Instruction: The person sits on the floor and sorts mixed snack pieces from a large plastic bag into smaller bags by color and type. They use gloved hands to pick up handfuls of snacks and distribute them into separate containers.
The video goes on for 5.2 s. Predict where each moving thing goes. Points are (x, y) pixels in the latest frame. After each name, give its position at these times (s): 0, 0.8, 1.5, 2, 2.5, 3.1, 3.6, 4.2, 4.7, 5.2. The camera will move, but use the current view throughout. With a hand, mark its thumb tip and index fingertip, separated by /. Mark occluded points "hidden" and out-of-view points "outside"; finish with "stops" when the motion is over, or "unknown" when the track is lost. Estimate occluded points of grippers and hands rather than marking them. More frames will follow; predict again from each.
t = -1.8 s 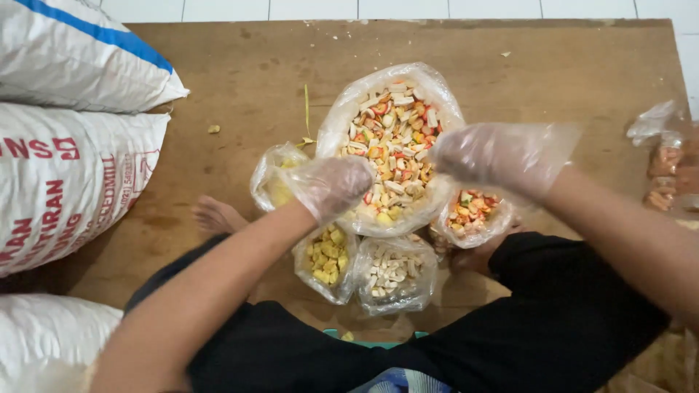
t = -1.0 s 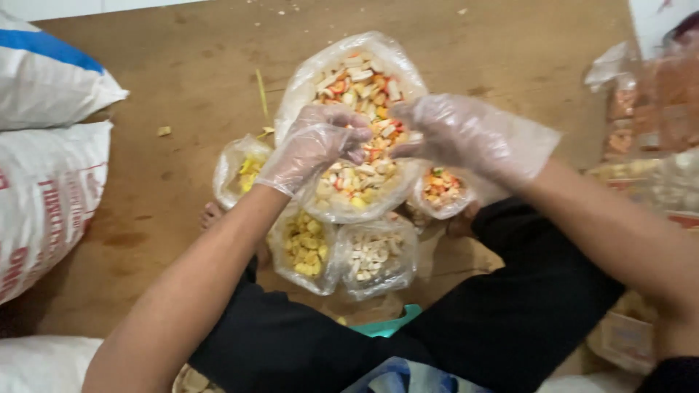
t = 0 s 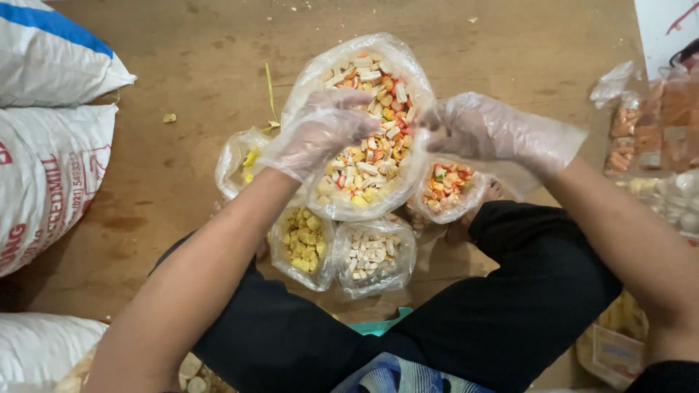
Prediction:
left hand: (386, 124)/(375, 100) (371, 125)/(361, 118) (358, 155)/(356, 164) (366, 146)/(367, 155) (368, 151)/(368, 154) (360, 144)/(351, 146) (383, 128)/(370, 122) (368, 109)/(367, 113) (387, 117)/(378, 118) (355, 105)/(365, 115)
right hand: (428, 153)/(431, 135) (434, 148)/(446, 144) (444, 178)/(468, 175) (415, 158)/(432, 155) (378, 144)/(394, 141) (376, 140)/(390, 145) (378, 134)/(382, 128) (363, 108)/(374, 121) (363, 114)/(372, 127) (372, 120)/(375, 129)

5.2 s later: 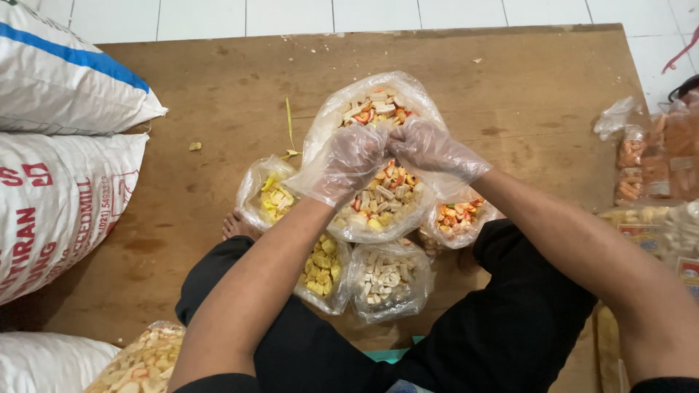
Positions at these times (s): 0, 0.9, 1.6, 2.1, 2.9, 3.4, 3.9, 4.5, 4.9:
left hand: (369, 135)/(379, 144) (390, 175)/(388, 177) (391, 180)/(374, 181) (368, 160)/(358, 162) (283, 193)/(271, 186) (295, 161)/(293, 168) (350, 164)/(351, 170) (367, 158)/(364, 164) (367, 156)/(365, 161)
right hand: (385, 148)/(388, 157) (391, 169)/(396, 180) (394, 171)/(392, 171) (410, 168)/(404, 176) (404, 157)/(406, 158) (397, 161)/(404, 166) (383, 174)/(394, 169) (379, 173)/(381, 177) (380, 169)/(381, 172)

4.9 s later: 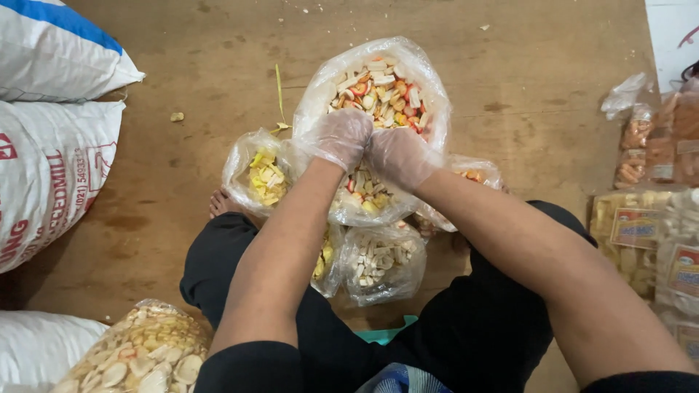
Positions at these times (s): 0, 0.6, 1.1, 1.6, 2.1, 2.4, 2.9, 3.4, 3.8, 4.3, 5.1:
orange and red snack piece: hidden (355, 118) (364, 120) (367, 109) (365, 109) (366, 111) (369, 113) (374, 116) (373, 115) (376, 110) (364, 97)
left hand: (362, 131)/(360, 136) (353, 128)/(354, 126) (361, 126)/(360, 125) (365, 112)/(361, 110) (370, 108)/(366, 107) (369, 108)/(363, 110) (364, 113)/(364, 114) (372, 109)/(367, 114) (373, 117)/(368, 117) (377, 113)/(373, 114) (360, 93)/(360, 87)
right hand: (376, 146)/(376, 148) (358, 127)/(366, 134) (366, 123)/(365, 122) (371, 118)/(365, 110) (366, 118)/(358, 108) (355, 114)/(355, 111) (355, 128)/(362, 112) (362, 130)/(367, 113) (357, 125)/(367, 114) (361, 119)/(370, 110) (363, 112)/(359, 96)

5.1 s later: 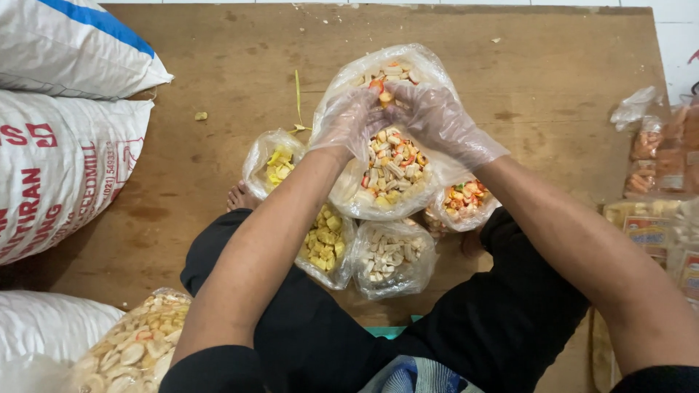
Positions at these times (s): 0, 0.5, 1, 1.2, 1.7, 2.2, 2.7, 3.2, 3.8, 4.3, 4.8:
orange and red snack piece: (386, 97) (385, 93) (389, 96) (389, 97) (391, 94) (393, 97) (397, 96) (398, 92) (400, 85) (402, 81) (399, 87)
left hand: (382, 93)/(381, 88) (392, 95)/(395, 94) (376, 89)/(379, 85) (386, 90)/(389, 91) (382, 88)/(379, 85) (406, 96)/(398, 94) (403, 112)/(395, 106) (391, 102)/(395, 96) (399, 87)/(400, 86) (396, 84)/(402, 85) (402, 85)/(407, 86)
right hand: (385, 110)/(381, 96) (381, 104)/(375, 112) (396, 85)/(396, 88) (396, 88)/(395, 89) (382, 99)/(380, 106) (394, 112)/(393, 111) (396, 105)/(391, 115) (392, 95)/(387, 108) (395, 88)/(387, 90) (398, 87)/(390, 71) (395, 96)/(390, 82)

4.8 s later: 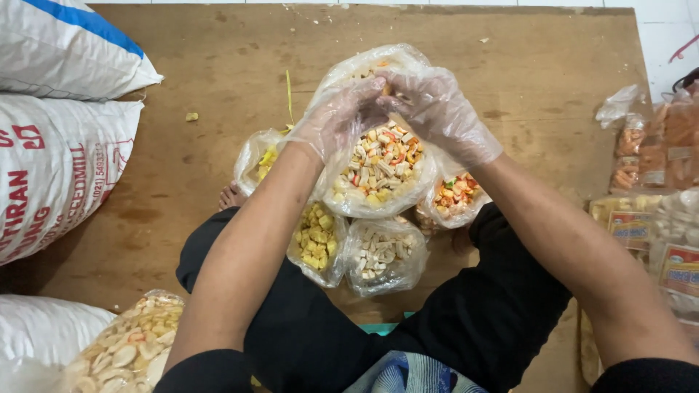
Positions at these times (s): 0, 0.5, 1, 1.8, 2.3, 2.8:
orange and red snack piece: (386, 87) (386, 93) (390, 102) (392, 118) hidden hidden
left hand: (389, 85)/(394, 86) (385, 81)/(390, 95) (390, 100)/(393, 105) (399, 109)/(400, 122) (375, 131)/(359, 139) (330, 160)/(329, 159)
right hand: (382, 96)/(377, 82) (373, 102)/(371, 97) (385, 111)/(391, 106) (374, 128)/(409, 139) (417, 134)/(440, 137) (514, 168)/(490, 158)

